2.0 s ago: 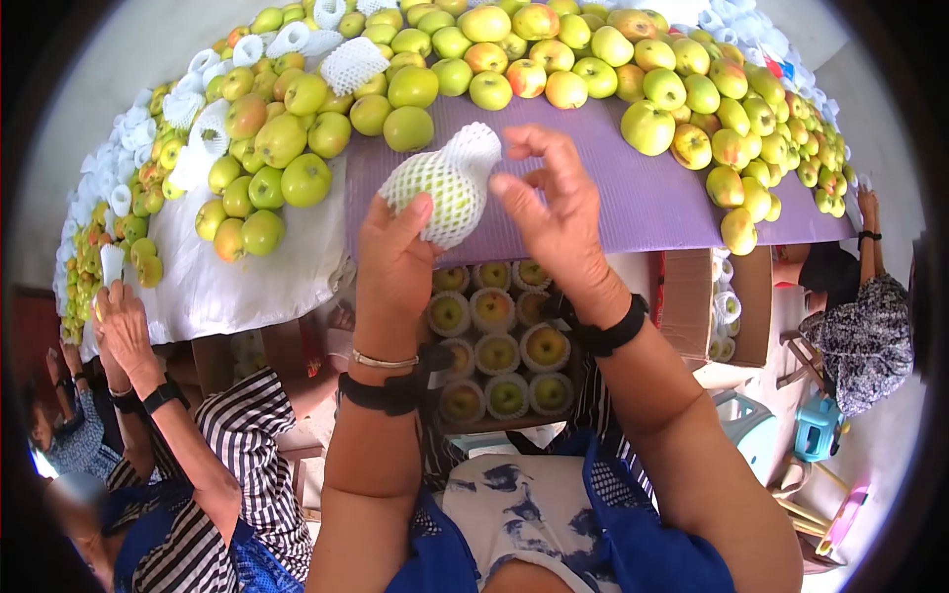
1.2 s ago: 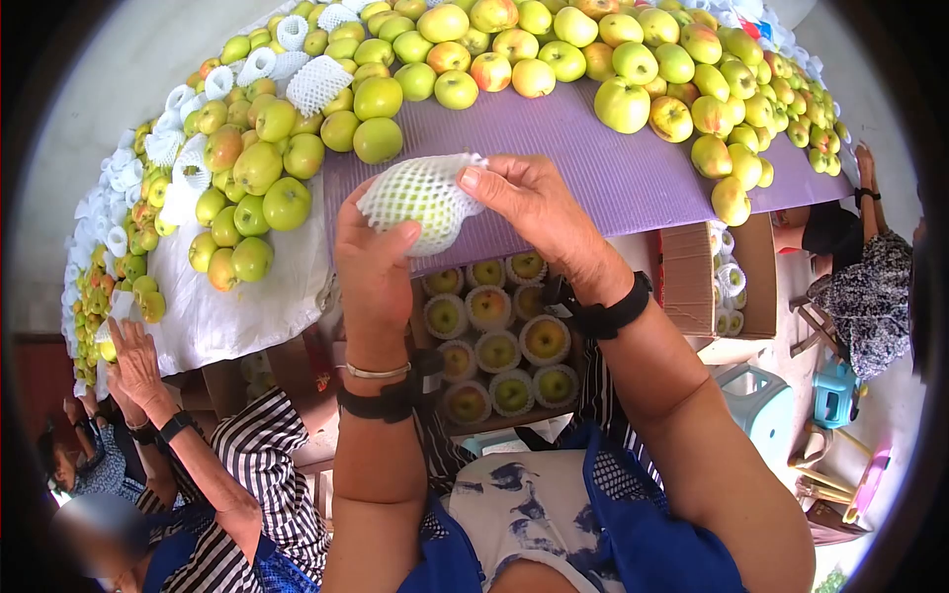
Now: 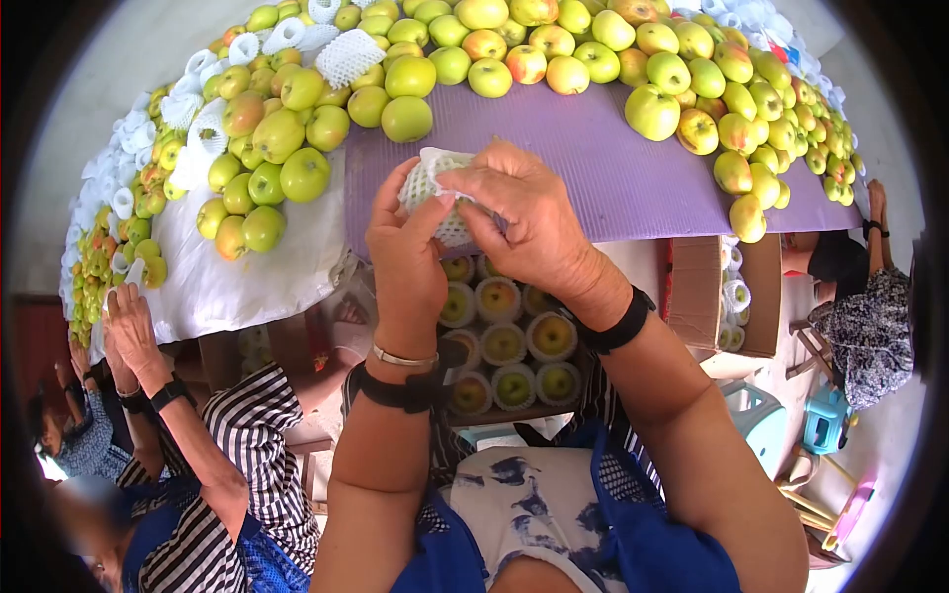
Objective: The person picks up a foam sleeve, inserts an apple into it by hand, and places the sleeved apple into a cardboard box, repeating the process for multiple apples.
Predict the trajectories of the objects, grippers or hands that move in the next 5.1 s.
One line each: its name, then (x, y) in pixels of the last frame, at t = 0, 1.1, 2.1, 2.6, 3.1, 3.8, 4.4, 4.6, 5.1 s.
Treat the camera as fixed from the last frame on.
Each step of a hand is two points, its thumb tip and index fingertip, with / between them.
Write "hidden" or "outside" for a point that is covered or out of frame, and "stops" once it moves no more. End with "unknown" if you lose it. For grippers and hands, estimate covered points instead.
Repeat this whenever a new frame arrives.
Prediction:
green apple with a leaf in white foam sleeve: (442, 196) (427, 181) (478, 222) (460, 209) (457, 197) (437, 188) (454, 187) (457, 203) (451, 206)
left hand: (447, 194)/(424, 159) (361, 185)/(413, 142) (432, 188)/(474, 185) (392, 180)/(449, 164) (388, 181)/(440, 155) (397, 180)/(432, 149) (384, 180)/(443, 149) (419, 191)/(447, 162) (394, 178)/(450, 164)
right hand: (471, 202)/(454, 183) (480, 183)/(495, 176) (516, 164)/(497, 170) (505, 166)/(492, 173) (502, 163)/(491, 169) (492, 184)/(493, 175) (502, 171)/(499, 178) (502, 185)/(495, 184) (500, 181)/(497, 152)

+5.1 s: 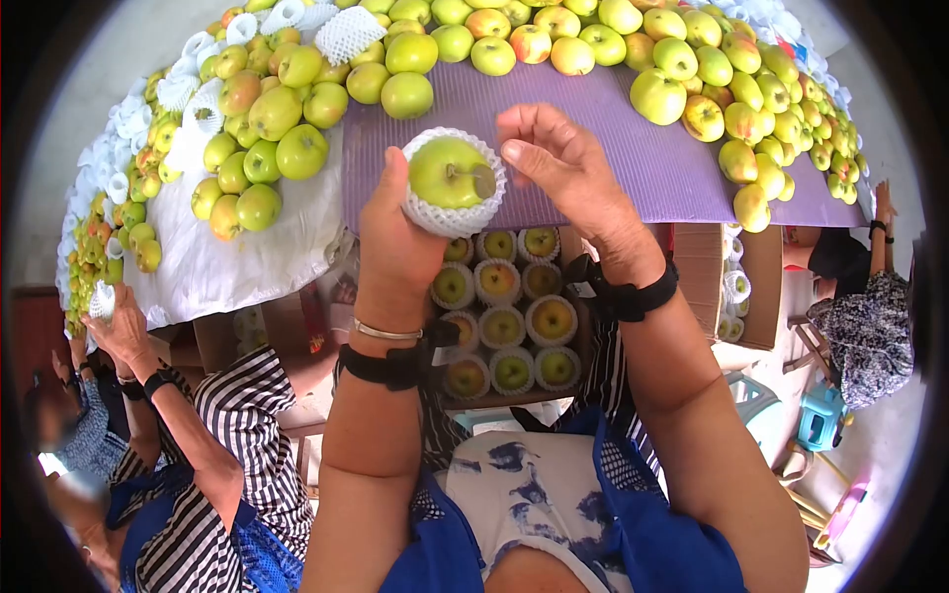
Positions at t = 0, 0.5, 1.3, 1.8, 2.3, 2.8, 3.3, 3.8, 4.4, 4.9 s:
green apple with a leaf in white foam sleeve: (451, 179) (479, 193) (543, 283) (529, 259) (530, 267) (535, 275) stops
left hand: (392, 151)/(450, 138) (429, 160)/(473, 148) (479, 300)/(468, 312) (450, 271)/(440, 266) (450, 273)/(438, 263) (450, 270)/(438, 260) (445, 261)/(434, 252) (441, 271)/(427, 264) (381, 222)/(387, 222) (356, 224)/(359, 222)
right hand: (502, 155)/(499, 126) (474, 246)/(453, 139) (560, 311)/(526, 269) (529, 289)/(525, 244) (515, 285)/(520, 244) (524, 291)/(523, 258) (527, 260)/(525, 251) (530, 272)/(527, 249) (454, 153)/(470, 140) (343, 52)/(342, 47)

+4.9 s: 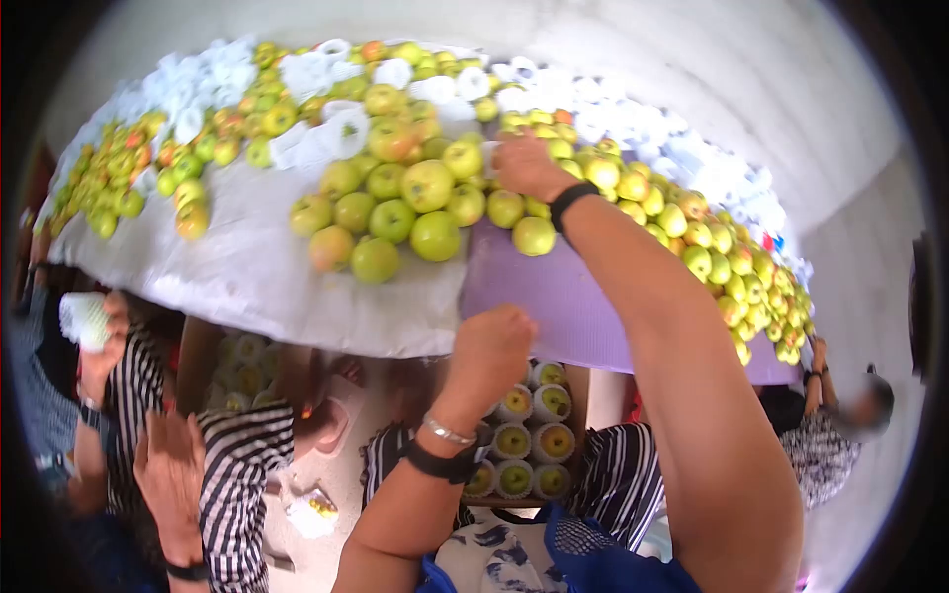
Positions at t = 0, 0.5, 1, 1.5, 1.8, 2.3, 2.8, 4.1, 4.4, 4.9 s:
white foam net sleeve: (492, 157) (579, 263) (592, 309) (595, 312) (608, 315) (593, 319) (591, 322) (640, 371) (611, 367) (582, 345)
left hand: (529, 327)/(522, 326) (530, 295)/(532, 288) (557, 294)/(564, 282) (561, 300)/(570, 287) (578, 295)/(592, 285) (595, 308)/(591, 291) (602, 308)/(594, 293) (723, 428)/(672, 434) (614, 323)/(608, 372) (555, 304)/(582, 321)
right hand: (502, 170)/(500, 164) (579, 266)/(595, 251) (619, 312)/(623, 299) (631, 323)/(621, 305) (659, 309)/(640, 295) (613, 316)/(606, 314) (581, 373)/(563, 350) (575, 353)/(606, 366) (555, 364)/(573, 362) (565, 352)/(571, 347)

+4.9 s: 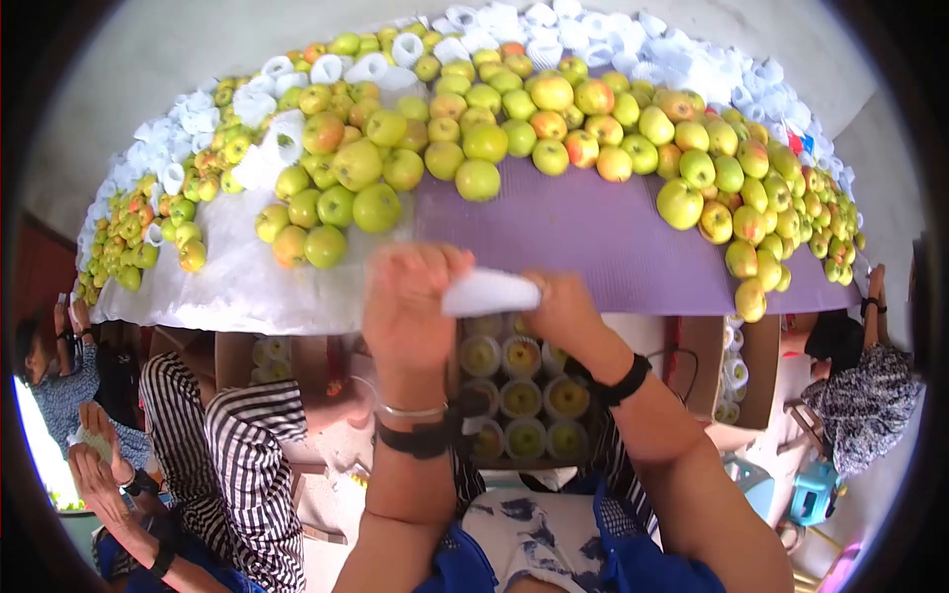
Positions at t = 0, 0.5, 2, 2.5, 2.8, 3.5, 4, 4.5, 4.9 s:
white foam net sleeve: (489, 294) (512, 269) (353, 246) (366, 241) (419, 233) (451, 236) (446, 226) (474, 233) (483, 255)
yellow-green apple: (477, 179) (477, 179) (477, 179) (481, 199) (524, 222) (538, 227) (494, 262) (502, 250) (510, 239)
left hand: (374, 263)/(422, 273) (476, 272)/(485, 248) (318, 261)/(330, 255) (334, 252)/(342, 246) (386, 236)/(392, 232) (443, 231)/(435, 236) (455, 239)/(442, 240) (457, 242)/(447, 239) (477, 245)/(472, 240)
right hand: (515, 300)/(520, 293) (525, 285)/(535, 280) (478, 181)/(509, 182) (468, 216)/(486, 183) (543, 215)/(523, 205) (555, 252)/(532, 210) (522, 284)/(486, 232) (516, 267)/(489, 223) (526, 249)/(503, 225)

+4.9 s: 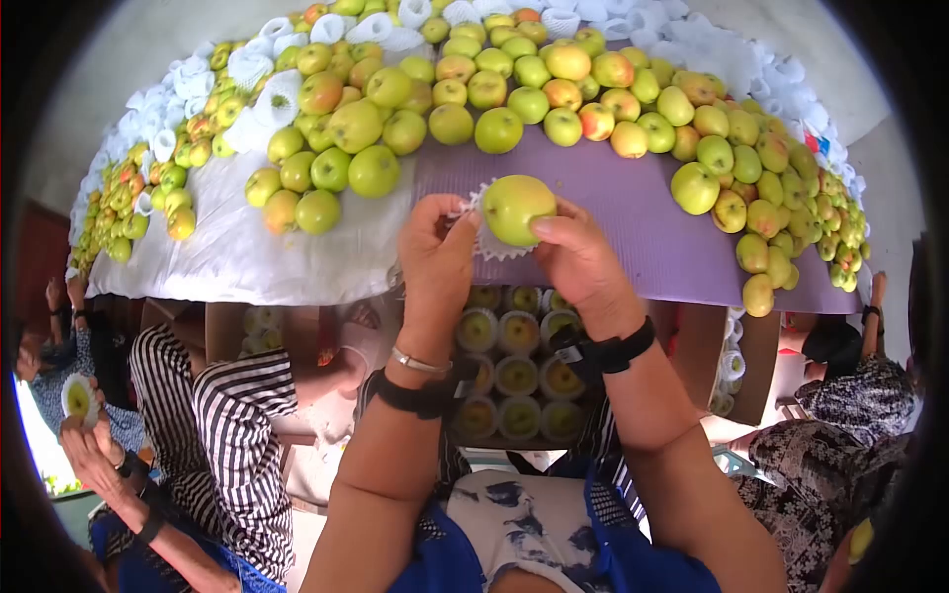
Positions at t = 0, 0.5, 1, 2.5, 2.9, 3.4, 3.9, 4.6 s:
white foam net sleeve: (488, 225) (498, 206) (507, 201) (509, 215) (519, 218) (517, 226) (491, 205) (483, 209)
yellow-green apple: (519, 211) (522, 218) (513, 206) (500, 223) (510, 225) (516, 230) (492, 206) (486, 201)
left hand: (482, 214)/(476, 209) (485, 217)/(479, 212) (484, 221)/(474, 208) (492, 215)/(488, 193) (508, 217)/(492, 187) (520, 224)/(502, 197) (466, 215)/(469, 197) (437, 195)/(473, 174)
right hand: (536, 223)/(511, 194) (504, 243)/(541, 194) (514, 231)/(541, 169) (550, 196)/(563, 190) (547, 195)/(549, 194) (546, 204)/(548, 192) (499, 241)/(493, 226) (511, 241)/(521, 237)

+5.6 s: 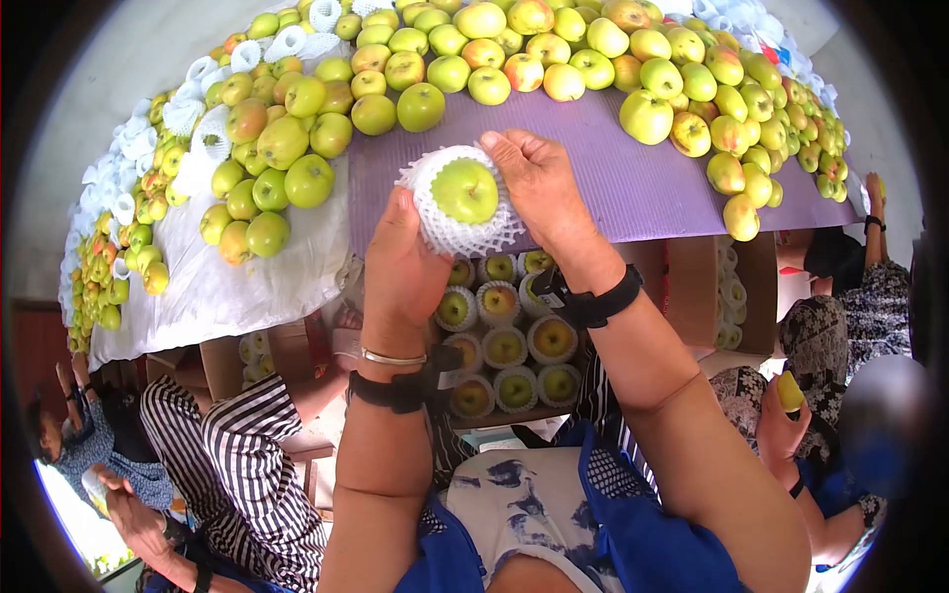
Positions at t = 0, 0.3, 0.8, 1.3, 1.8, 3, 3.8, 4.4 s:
white foam net sleeve: (463, 206) (445, 202) (418, 211) (435, 215) (448, 239) (430, 279) stops
yellow-green apple: (464, 197) (445, 188) (417, 199) (444, 209) (454, 234) (432, 278) stops
left hand: (400, 187)/(445, 163) (405, 189)/(438, 162) (409, 204)/(433, 175) (408, 198)/(434, 180) (374, 186)/(435, 184) (232, 258)/(282, 229) (244, 249)/(281, 221) (276, 234)/(309, 222)
right hand: (484, 141)/(481, 160) (499, 138)/(496, 144) (468, 164)/(465, 152) (455, 242)/(419, 157) (474, 229)/(447, 166) (442, 285)/(436, 252) (442, 284)/(444, 252) (501, 328)/(502, 308)

